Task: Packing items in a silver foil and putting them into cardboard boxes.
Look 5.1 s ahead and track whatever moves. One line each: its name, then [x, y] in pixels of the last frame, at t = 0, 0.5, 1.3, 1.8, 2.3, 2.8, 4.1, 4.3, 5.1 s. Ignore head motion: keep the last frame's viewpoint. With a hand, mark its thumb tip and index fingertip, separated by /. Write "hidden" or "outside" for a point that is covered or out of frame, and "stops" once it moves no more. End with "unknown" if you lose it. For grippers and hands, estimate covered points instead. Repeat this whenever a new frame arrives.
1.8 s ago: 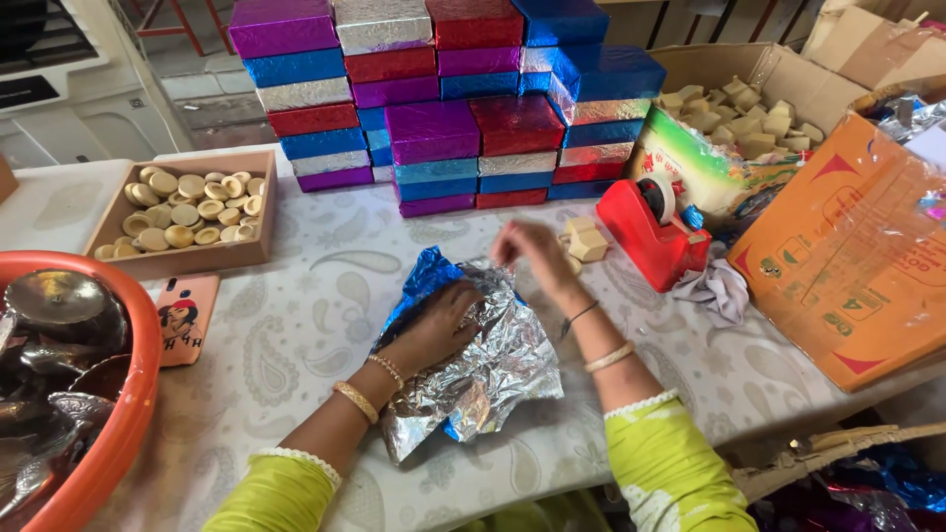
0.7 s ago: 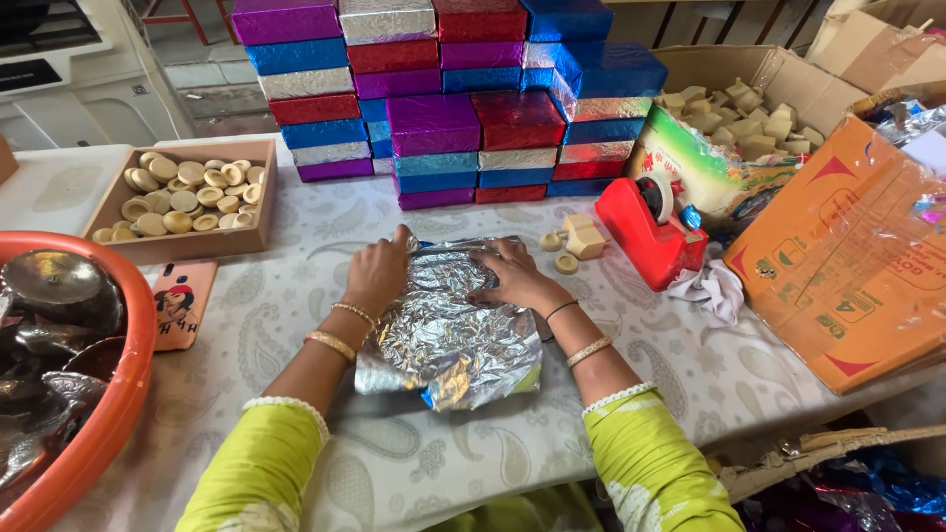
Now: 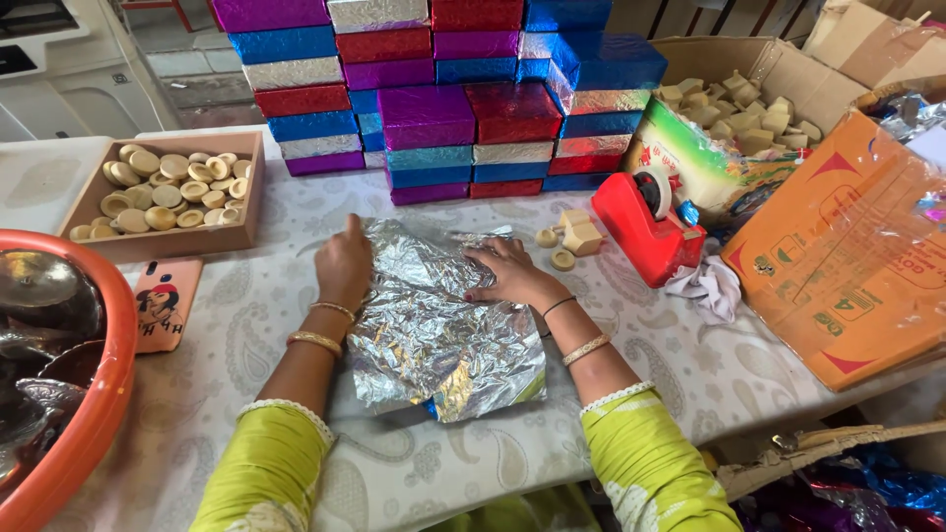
blue and silver foil sheet: [443, 319] [442, 316] [456, 325] [456, 329] [450, 329] [454, 334] [465, 342] [464, 341] [455, 294]
left hand: [365, 234]/[355, 231] [352, 231]/[348, 219] [433, 376]/[432, 315] [412, 385]/[403, 315] [416, 400]/[416, 366] [396, 418]/[401, 407] [391, 459]/[404, 441] [395, 461]/[404, 440] [499, 358]/[480, 327]
right hand: [466, 301]/[465, 252] [467, 302]/[467, 249] [473, 299]/[474, 246] [475, 298]/[481, 247] [472, 300]/[478, 247] [482, 297]/[481, 248] [485, 286]/[478, 245] [486, 283]/[477, 249] [484, 269]/[484, 240]

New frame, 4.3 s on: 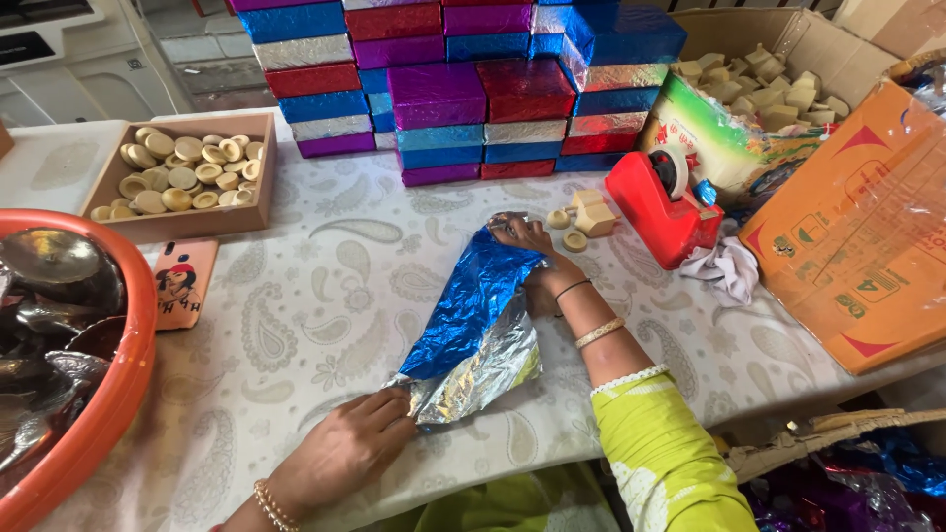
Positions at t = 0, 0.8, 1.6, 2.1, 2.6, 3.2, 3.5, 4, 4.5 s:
blue and silver foil sheet: [473, 325] [464, 278] [452, 273] [461, 280] [466, 285] [463, 289] stops
wooden spinning top: [597, 219] [597, 219] [597, 219] [597, 219] [595, 211] [592, 203] [542, 207] [499, 241] [507, 236]
left hand: [401, 443]/[411, 422] [508, 343]/[488, 312] [388, 268]/[376, 261] [470, 283]/[455, 241] stops
right hand: [496, 268]/[487, 233] [494, 253]/[494, 224] [482, 313]/[457, 265] [483, 318]/[463, 262] [542, 231]/[545, 207] [584, 218]/[600, 183] [523, 204]/[539, 199] [483, 251]/[496, 225] [497, 250]/[509, 213]

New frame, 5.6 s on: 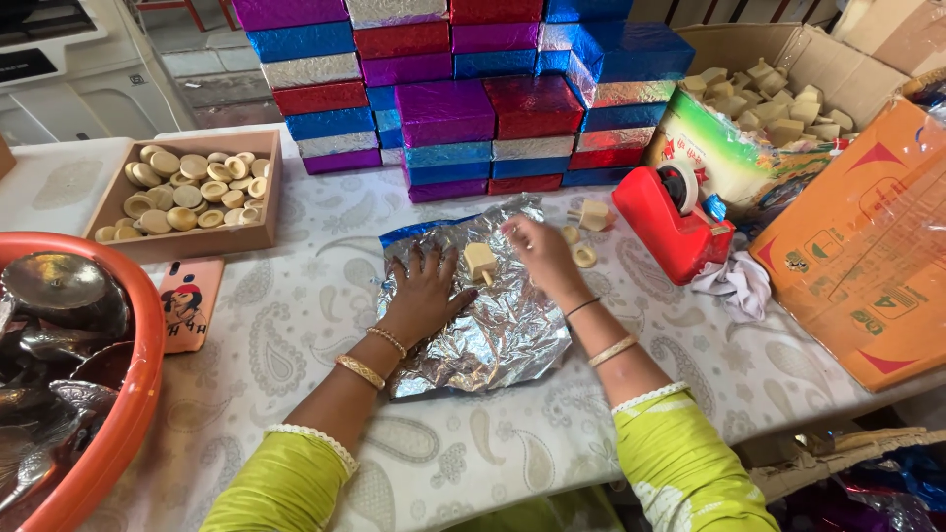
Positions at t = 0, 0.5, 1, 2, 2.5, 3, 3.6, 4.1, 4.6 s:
blue and silver foil sheet: [476, 304] [476, 303] [477, 306] [486, 316] [510, 313] [514, 314] [517, 341] [515, 334] [522, 332]
wooden spinning top: [594, 216] [589, 215] [543, 213] [520, 260] stops
left hand: [474, 292]/[451, 248] [470, 291]/[451, 246] [462, 268]/[451, 245] [475, 282]/[469, 253] [502, 304]/[500, 298] [512, 303]/[507, 300] [506, 312]/[502, 307] stops
right hand: [501, 236]/[502, 234] [575, 231]/[587, 204] [534, 224]/[542, 201] [527, 239]/[518, 218] [633, 243]/[633, 225] outside outside outside outside

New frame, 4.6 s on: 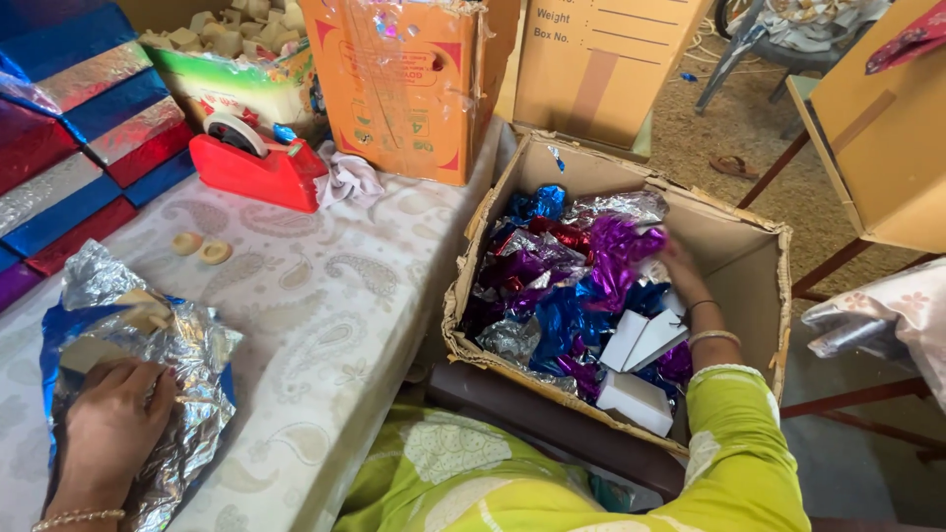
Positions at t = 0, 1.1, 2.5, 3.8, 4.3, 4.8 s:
blue and silver foil sheet: [170, 377] [159, 417] stops
floral printed box lid: hidden [427, 205] [144, 345] [178, 335] [149, 344] [73, 354]
white cardboard box base: hidden [427, 213] [149, 352] [184, 342] [156, 350] [83, 361]
crumpled purple foil scrap: [622, 254] [626, 242] [580, 266] [548, 245] hidden hidden
left hand: [169, 373]/[159, 375] [176, 359]/[161, 332] [116, 360]/[100, 340] [148, 345]/[127, 323] [108, 359]/[95, 343] [11, 390]/outside
right hand: [649, 249]/[648, 236] [474, 190]/[482, 163] [565, 252]/[574, 231] [504, 267]/[501, 261] [395, 233]/[385, 229] [138, 388]/[29, 338]

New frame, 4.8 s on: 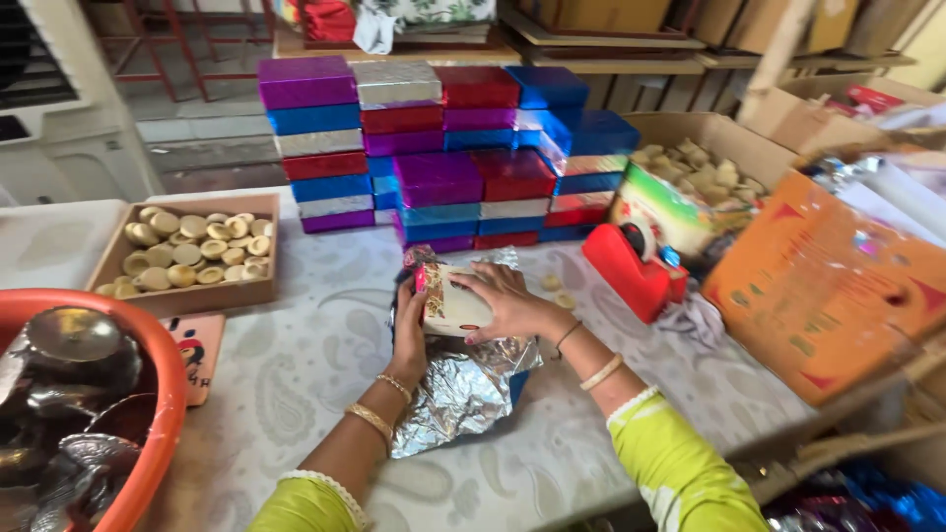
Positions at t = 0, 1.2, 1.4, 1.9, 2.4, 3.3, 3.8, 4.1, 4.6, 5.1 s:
floral printed box lid: [455, 299] [481, 320] [480, 322] [479, 321] [484, 323] [481, 322] [481, 324] [481, 323] [466, 315] [478, 317]
white cardboard box base: [455, 306] [482, 326] [479, 328] [477, 328] [482, 331] [480, 329] [480, 331] [480, 330] [462, 322] [472, 322]
crumpled white cloth: [695, 318] [695, 318] [681, 312] [549, 287] [497, 275] [626, 296] stops
left hand: [420, 294]/[415, 275] [430, 295]/[427, 272] [435, 295]/[432, 271] [441, 298]/[440, 284] [446, 306]/[440, 290] [442, 304]/[439, 286] [442, 304]/[441, 287] [442, 303]/[438, 287] [439, 298]/[438, 286] [445, 295]/[453, 279]
right hand: [467, 346]/[451, 276] [707, 259]/[714, 247] [683, 303]/[699, 283] [561, 288]/[556, 270] [499, 279]/[503, 269] [529, 299]/[533, 295] [705, 274]/[702, 271] [692, 274]/[705, 245] [446, 349]/[465, 276] [480, 326]/[491, 270]

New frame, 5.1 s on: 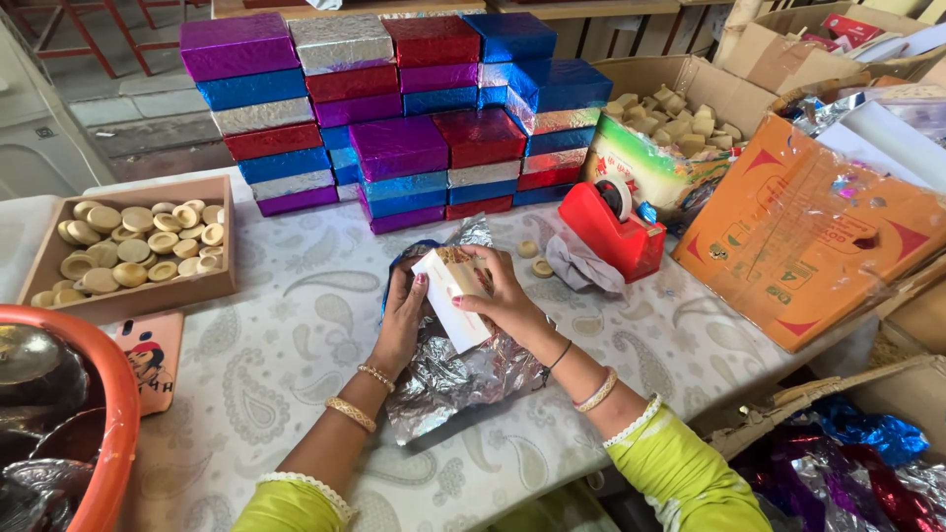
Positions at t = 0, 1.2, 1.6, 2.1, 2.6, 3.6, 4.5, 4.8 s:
wooden spinning top: hidden hidden hidden [449, 284] [446, 293] [441, 310] [441, 313] [429, 300]
wooden spinning top: [492, 272] [492, 272] [492, 272] [492, 272] hidden hidden [450, 274] [478, 254]
floral printed box lid: [455, 297] [468, 283] [516, 238] [602, 276] stops
white cardboard box base: [449, 303] [438, 301] [471, 308] [480, 346] [462, 332] [456, 345] [452, 335] [452, 335]
left hand: [420, 277]/[427, 261] [459, 305]/[422, 253] [446, 313]/[429, 260] [440, 308]/[438, 295] [426, 306]/[430, 289] [412, 292]/[418, 298] [448, 335]/[436, 296] [436, 321]/[419, 307]
right hand: [457, 307]/[465, 249] [466, 300]/[473, 243] [511, 250]/[524, 202] [632, 234]/[641, 208] [495, 286]/[471, 258] [451, 325]/[430, 305] [485, 287]/[440, 266] [477, 276]/[481, 244]

